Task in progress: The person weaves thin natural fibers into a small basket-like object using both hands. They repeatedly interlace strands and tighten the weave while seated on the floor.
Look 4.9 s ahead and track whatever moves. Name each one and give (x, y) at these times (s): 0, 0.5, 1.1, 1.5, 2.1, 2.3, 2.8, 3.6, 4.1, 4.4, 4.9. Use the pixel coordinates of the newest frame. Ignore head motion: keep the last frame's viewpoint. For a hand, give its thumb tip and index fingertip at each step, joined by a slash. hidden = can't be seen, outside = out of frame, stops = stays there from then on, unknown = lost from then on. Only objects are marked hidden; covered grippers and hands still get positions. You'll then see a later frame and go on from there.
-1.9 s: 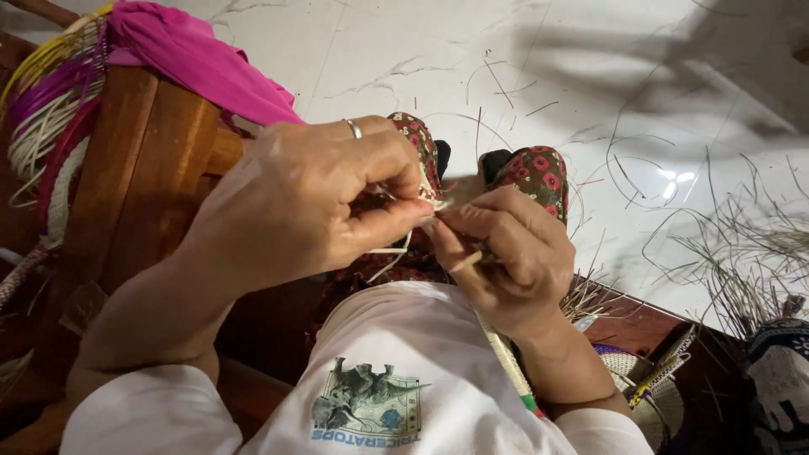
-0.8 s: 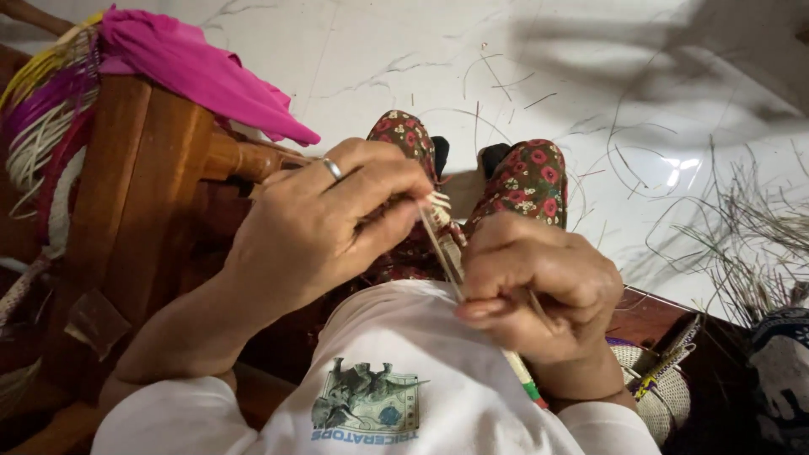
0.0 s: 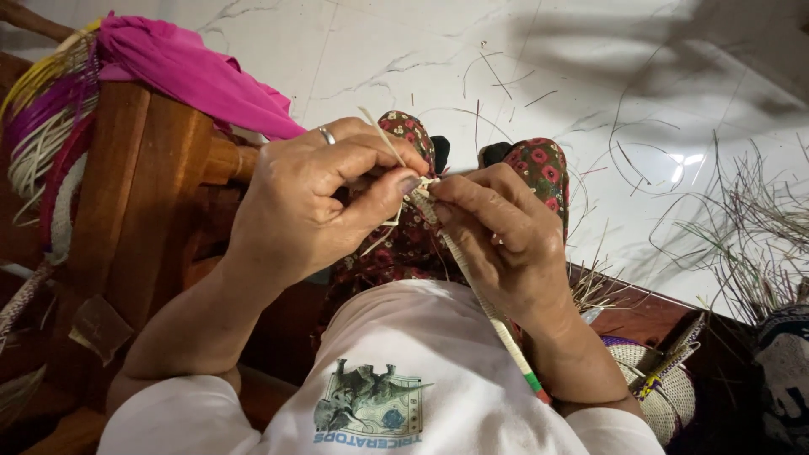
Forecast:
woven straw fan with red rim: (478, 291) (479, 294) (475, 299) (472, 301) (467, 299) (467, 298) (467, 294) (462, 303) (477, 338) (464, 302) (448, 281)
small wooden-handled awl: (496, 240) hidden hidden hidden hidden hidden hidden (445, 220) (447, 214) (448, 211) (449, 206)
left hand: (409, 171)/(415, 176) (410, 171)/(420, 171) (414, 216)/(436, 194) (400, 205)/(381, 215) (367, 188)/(355, 199) (364, 189)/(352, 196) (361, 190)/(347, 198) (390, 199)/(367, 195) (436, 247)/(426, 236) (398, 194)/(397, 197) (367, 174)/(357, 174)
right hand: (445, 208)/(437, 187) (431, 202)/(436, 198) (425, 211)/(437, 202) (417, 211)/(426, 205) (399, 212)/(420, 199) (403, 210)/(423, 198) (399, 210)/(421, 196) (397, 217)/(414, 198) (440, 261)/(448, 251) (418, 218)/(434, 218) (393, 198)/(407, 197)

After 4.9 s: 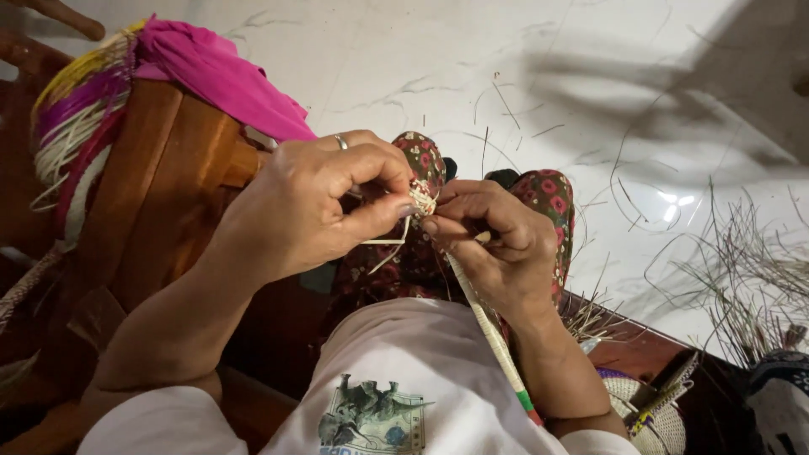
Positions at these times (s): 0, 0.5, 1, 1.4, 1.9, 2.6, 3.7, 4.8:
left hand: (407, 200)/(397, 199) (398, 198)/(389, 191) (413, 196)/(395, 198) (410, 200)/(388, 200) (399, 198)/(385, 204) (391, 206)/(379, 204) (399, 194)/(390, 196) (410, 203)/(401, 196)

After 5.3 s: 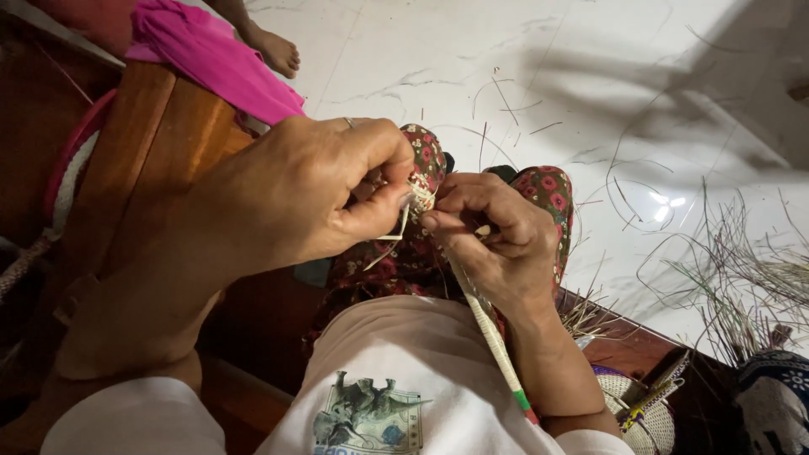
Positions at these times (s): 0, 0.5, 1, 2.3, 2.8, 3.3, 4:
left hand: (395, 185)/(388, 188) (411, 184)/(390, 187) (425, 193)/(412, 194) (435, 192)/(423, 189) (425, 204)/(413, 199) (406, 198)/(406, 194) (395, 195)/(400, 200)
right hand: (428, 216)/(441, 219) (432, 215)/(446, 222) (428, 242)/(451, 203) (440, 219)/(451, 209) (429, 217)/(451, 209) stops

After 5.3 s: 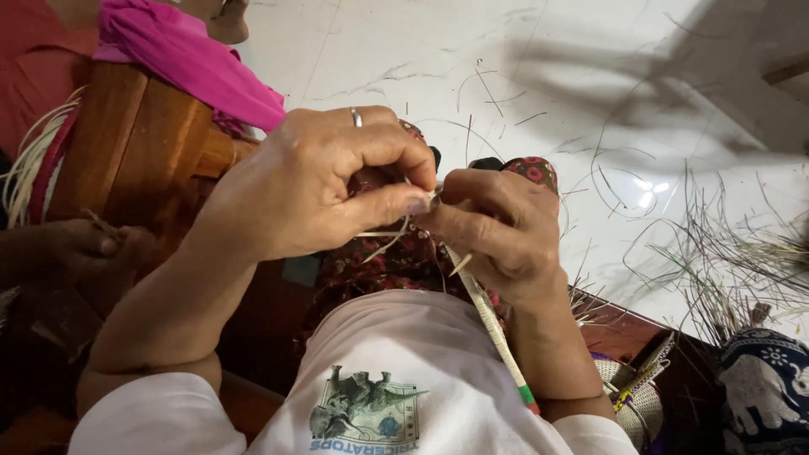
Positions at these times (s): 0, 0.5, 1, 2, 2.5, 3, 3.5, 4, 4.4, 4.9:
woven straw fan with red rim: (478, 297) (483, 289) (488, 290) (490, 287) (487, 292) (490, 306) (487, 290) (485, 298) (476, 234) (470, 226)
small wooden-handled awl: (460, 264) (519, 262) (526, 251) (536, 232) (502, 258) (479, 268) (519, 246) (493, 252) (522, 246) (484, 242)
left hand: (424, 197)/(425, 187) (435, 212)/(446, 189) (447, 211)/(452, 165) (450, 176)/(458, 168) (437, 183)/(447, 194) (441, 175)/(448, 185) (438, 176)/(456, 174) (444, 168)/(457, 156) (469, 155)/(499, 144) (462, 157)/(471, 167)
right hand: (426, 217)/(420, 208) (513, 274)/(467, 241) (472, 237)/(485, 236) (483, 207)/(483, 188) (459, 210)/(461, 217) (449, 225)/(455, 238) (467, 202)/(467, 212) (457, 208)/(451, 218) (486, 178)/(505, 181) (477, 192)/(477, 196)

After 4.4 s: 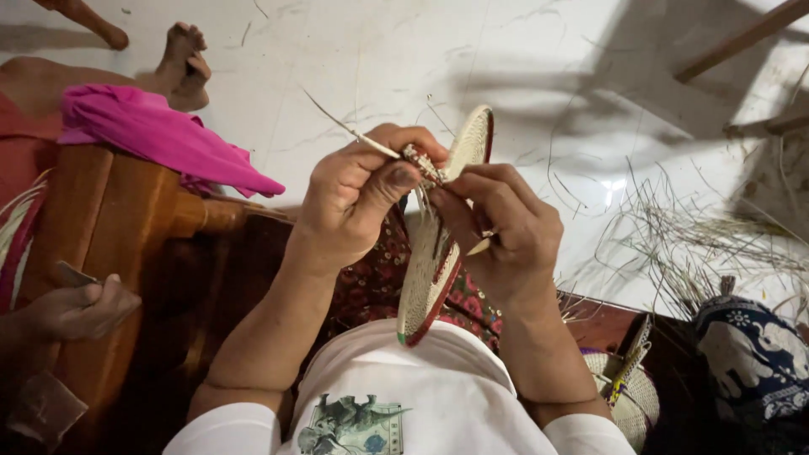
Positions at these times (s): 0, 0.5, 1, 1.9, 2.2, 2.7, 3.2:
woven straw fan with red rim: (437, 240) (432, 235) (435, 223) (444, 230) stops
small wooden-handled awl: (480, 245) (449, 249) (481, 230) (475, 249) (490, 227) (456, 249) (478, 253)
left hand: (415, 172)/(441, 160) (411, 175)/(423, 184) (400, 149)/(422, 149) (426, 172)/(439, 176) (439, 187)/(445, 161) (426, 169)/(439, 175) (413, 165)/(439, 165)
right hand: (438, 191)/(455, 191) (435, 205)/(435, 209) (442, 189)/(453, 171) (444, 188)/(453, 185) (454, 194)/(456, 192) (447, 191)/(445, 193) (436, 201)/(451, 195)

